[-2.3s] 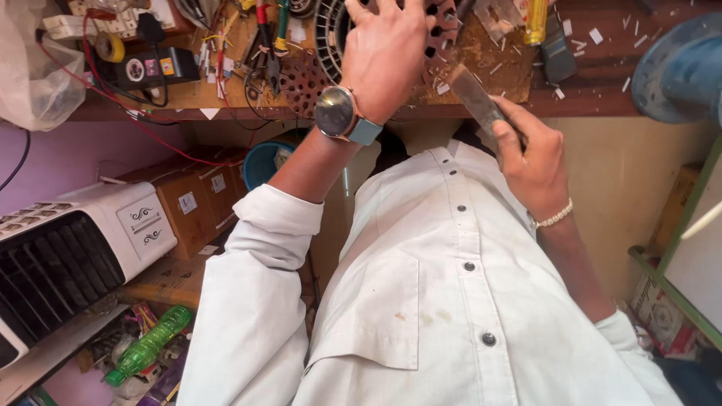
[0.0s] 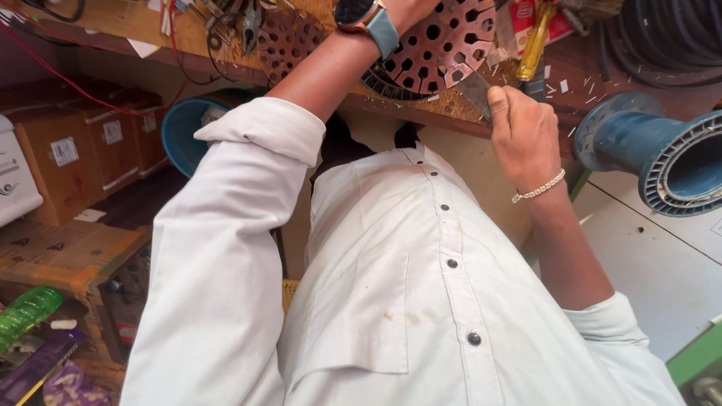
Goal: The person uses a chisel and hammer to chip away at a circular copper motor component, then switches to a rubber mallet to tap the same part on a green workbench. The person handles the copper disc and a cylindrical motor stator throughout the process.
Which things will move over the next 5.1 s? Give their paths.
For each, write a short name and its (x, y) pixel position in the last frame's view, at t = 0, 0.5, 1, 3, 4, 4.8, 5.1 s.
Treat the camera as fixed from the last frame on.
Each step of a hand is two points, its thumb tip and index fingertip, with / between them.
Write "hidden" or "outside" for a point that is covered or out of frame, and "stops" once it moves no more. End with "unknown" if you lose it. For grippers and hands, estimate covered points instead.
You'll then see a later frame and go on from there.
large slotted copper-coloured stator disc: hidden hidden (431, 28) hidden hidden (441, 44) (441, 44)
flat metal chisel blade: (478, 95) (465, 95) (513, 81) (508, 28) (491, 85) (578, 60) (574, 8)
plastic spool with ribbed rim: (408, 51) (408, 51) (408, 51) (408, 51) (408, 51) (408, 51) (424, 23)
right hand: (493, 90)/(498, 113) (470, 88)/(460, 88) (523, 112)/(512, 126) (501, 28)/(518, 48) (497, 66)/(502, 96) (588, 66)/(553, 79) (563, 23)/(539, 42)

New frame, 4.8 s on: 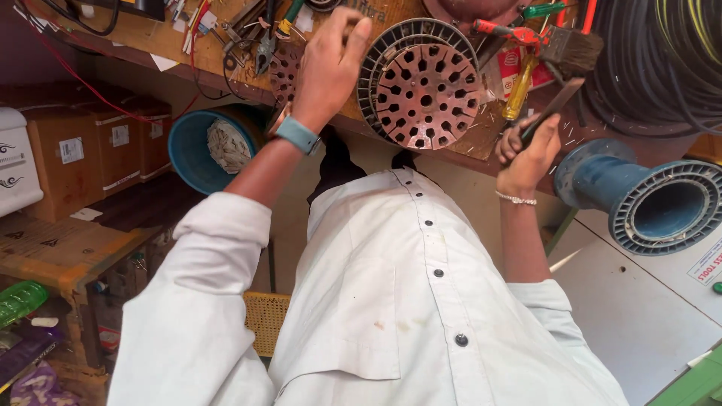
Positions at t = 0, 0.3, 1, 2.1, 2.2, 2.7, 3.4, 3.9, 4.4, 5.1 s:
large slotted copper-coloured stator disc: (428, 96) (428, 96) (396, 97) (400, 100) (398, 96) (399, 99) (395, 90) stops
flat metal chisel blade: (549, 113) (542, 70) (502, 152) (431, 167) (431, 164) (435, 147) (442, 133) (448, 133) (466, 112) (525, 130)
left hand: (363, 25)/(358, 27) (362, 70)/(360, 38) (385, 136)/(426, 67) (395, 142)/(440, 73) (395, 136)/(443, 70) (387, 158)/(431, 80) (384, 40)/(377, 43) (398, 38)/(392, 24) unknown
right hand: (557, 119)/(528, 127) (533, 82)/(513, 95) (498, 165)/(499, 154) (435, 185)/(427, 171) (435, 185)/(426, 170) (444, 158)/(430, 147) (449, 135)/(444, 140) (457, 130)/(447, 147) (479, 126)/(474, 133) (522, 146)/(509, 154)

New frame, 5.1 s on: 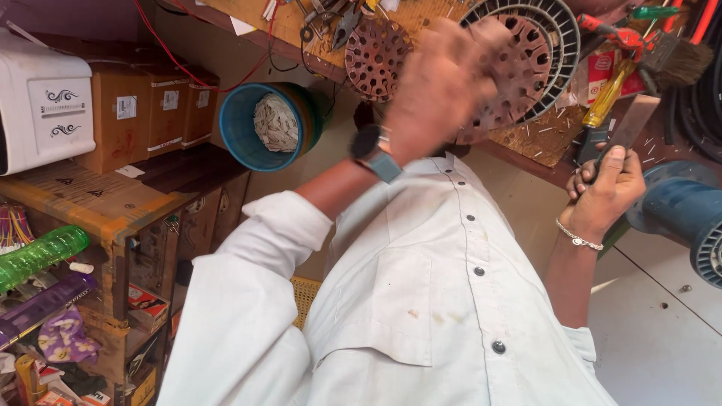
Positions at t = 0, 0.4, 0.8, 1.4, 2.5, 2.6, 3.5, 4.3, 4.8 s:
large slotted copper-coloured stator disc: (502, 70) (502, 70) (502, 70) (463, 52) (514, 122) (523, 141) (526, 169) (547, 146) (530, 102)
flat metal chisel blade: (626, 133) (634, 148) (635, 173) (646, 195) (612, 171) (618, 188) (604, 219) (650, 169) (610, 118)
left hand: (474, 91)/(482, 42) (367, 47)/(351, 13) (479, 130)/(513, 55) (441, 105)/outside (522, 163)/(501, 76) (522, 190)/(547, 132) (523, 195)/(549, 163) (511, 153)/(537, 121) (512, 54)/(523, 1)
right hand: (620, 150)/(601, 158) (627, 162)/(607, 166) (626, 184)/(608, 186) (638, 207)/(622, 202) (550, 163)/(575, 136) (551, 179)/(576, 149) (566, 197)/(566, 162) (588, 163)/(587, 150) (563, 129)/(557, 137)

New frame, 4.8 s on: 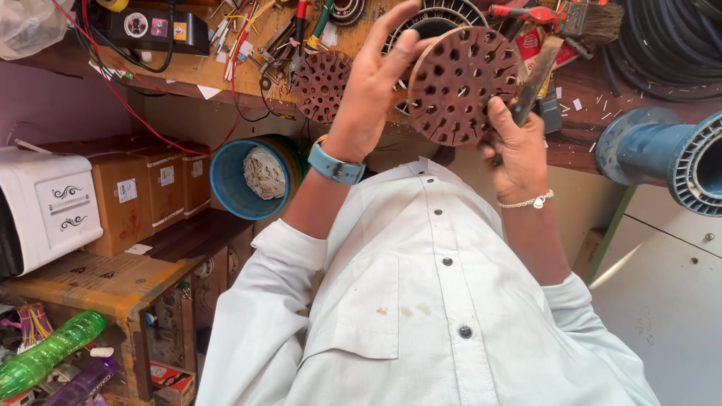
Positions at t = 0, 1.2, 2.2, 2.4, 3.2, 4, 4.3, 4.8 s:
large slotted copper-coloured stator disc: (465, 87) (458, 58) (447, 128) (440, 122) (458, 103) (403, 71) (391, 87) (272, 142)
flat metal chisel blade: (535, 81) (534, 73) (556, 127) (536, 120) (569, 72) (623, 115) (530, 129) (511, 111)
left hand: (415, 44)/(416, 1) (422, 76)/(425, 54) (452, 111)/(457, 83) (436, 80)/(440, 64) (450, 179)/(486, 80) (326, 80)/(404, 49) (312, 97)/(376, 56) (264, 159)/(296, 115)
right hand: (497, 101)/(497, 110) (525, 74)/(495, 80) (487, 135)/(486, 119) (488, 143)/(482, 124) (506, 98)/(504, 103) (619, 119)/(560, 134) (518, 140)/(514, 147) (503, 126)/(516, 118)

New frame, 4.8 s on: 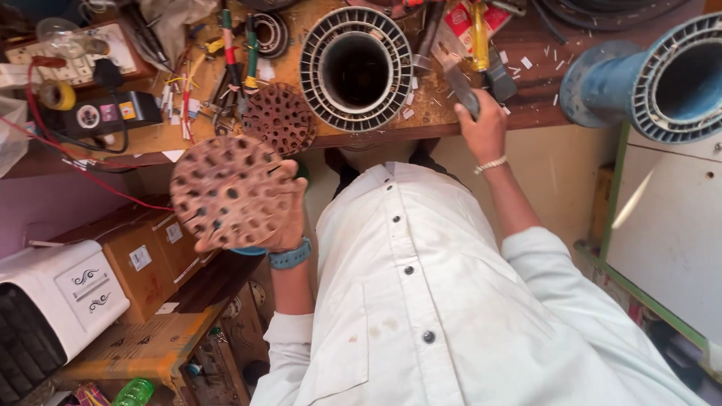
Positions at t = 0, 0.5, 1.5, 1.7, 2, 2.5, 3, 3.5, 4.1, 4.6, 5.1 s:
large slotted copper-coloured stator disc: (231, 193) (204, 216) (287, 161) (309, 149) (318, 132) (315, 133) (314, 130) (314, 124) (322, 132) (301, 150) (305, 146)
steel motor shaft: hidden hidden hidden hidden (293, 172) (302, 172) (305, 173) (312, 153) (323, 159) (321, 165) (329, 155)
left hand: (228, 212)/(247, 160) (203, 237)/(219, 178) (242, 217)/(276, 145) (258, 210)/(295, 132) (267, 189)/(311, 122) (286, 198)/(294, 123) (286, 200)/(293, 112) (320, 215)/(288, 108) (320, 219)/(283, 111) (294, 238)/(234, 111) (293, 237)/(240, 121)
right hand: (458, 104)/(469, 92) (497, 59)/(498, 54) unknown

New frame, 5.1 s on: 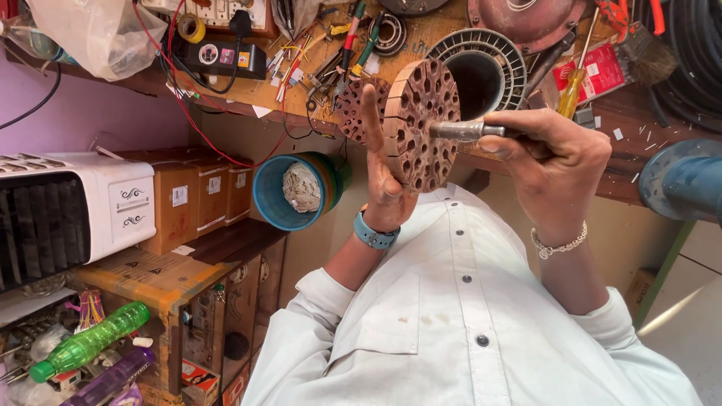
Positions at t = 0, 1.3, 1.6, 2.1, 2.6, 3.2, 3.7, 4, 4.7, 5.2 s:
large slotted copper-coloured stator disc: (422, 126) (405, 114) (430, 114) (487, 88) (478, 87) stops
flat metal chisel blade: (545, 128) (545, 128) (545, 128) (545, 128) (550, 139) (561, 153) (567, 153) (582, 152) (545, 145) (563, 133)
steel motor shaft: (465, 131) (598, 138) (594, 80) stops
left hand: (391, 196)/(367, 90) (410, 166)/(397, 100) (443, 157)/(417, 79) (479, 145)/(514, 67) (482, 139)/(527, 53) (449, 143)/(522, 77) (469, 131)/(480, 61) (450, 82)/(442, 49) (401, 124)/(404, 115) (445, 92)/(449, 86)
right hand: (482, 134)/(498, 116) (606, 125)/(611, 109) (615, 112)/(612, 99) (540, 152)/(558, 126) (549, 165)/(583, 127) (540, 173)/(551, 151) (562, 165)/(559, 158) (578, 165)/(576, 158) (544, 158)/(541, 153) (565, 150)/(557, 143)

